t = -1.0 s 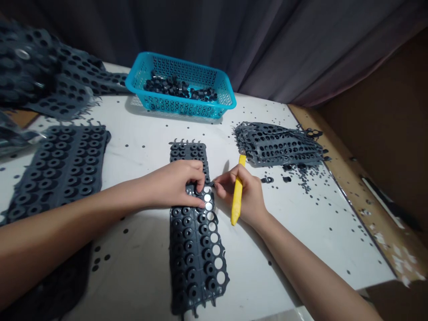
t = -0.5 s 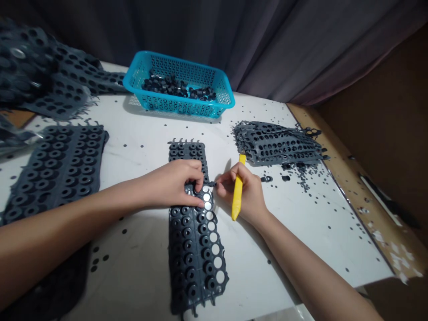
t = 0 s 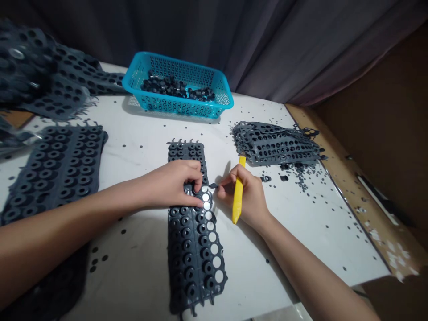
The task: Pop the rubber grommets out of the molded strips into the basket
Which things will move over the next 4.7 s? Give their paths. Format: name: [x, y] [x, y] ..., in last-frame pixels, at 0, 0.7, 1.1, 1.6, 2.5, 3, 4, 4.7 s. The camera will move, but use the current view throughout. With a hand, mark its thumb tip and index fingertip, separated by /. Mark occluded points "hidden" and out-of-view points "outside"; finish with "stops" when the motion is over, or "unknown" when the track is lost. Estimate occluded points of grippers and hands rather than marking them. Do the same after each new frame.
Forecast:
yellow craft knife: [239, 189] [239, 192] [240, 192] [241, 190] [256, 188] [276, 178] [292, 199] [285, 220]
small black rubber grommet: [213, 185] [216, 188] [220, 188] [227, 189] [219, 187] [217, 184] [216, 187] [215, 195]
left hand: [203, 202]/[195, 194] [203, 203]/[195, 194] [203, 203]/[195, 194] [203, 203]/[195, 194] [221, 195]/[218, 188] [222, 195]/[215, 186] [218, 194]/[213, 193] [219, 200]/[213, 200]
right hand: [223, 190]/[234, 186] [226, 193]/[237, 189] [227, 194]/[238, 190] [233, 195]/[241, 189] [231, 184]/[242, 188] [251, 172]/[241, 162] [233, 196]/[229, 192] [232, 193]/[224, 190]

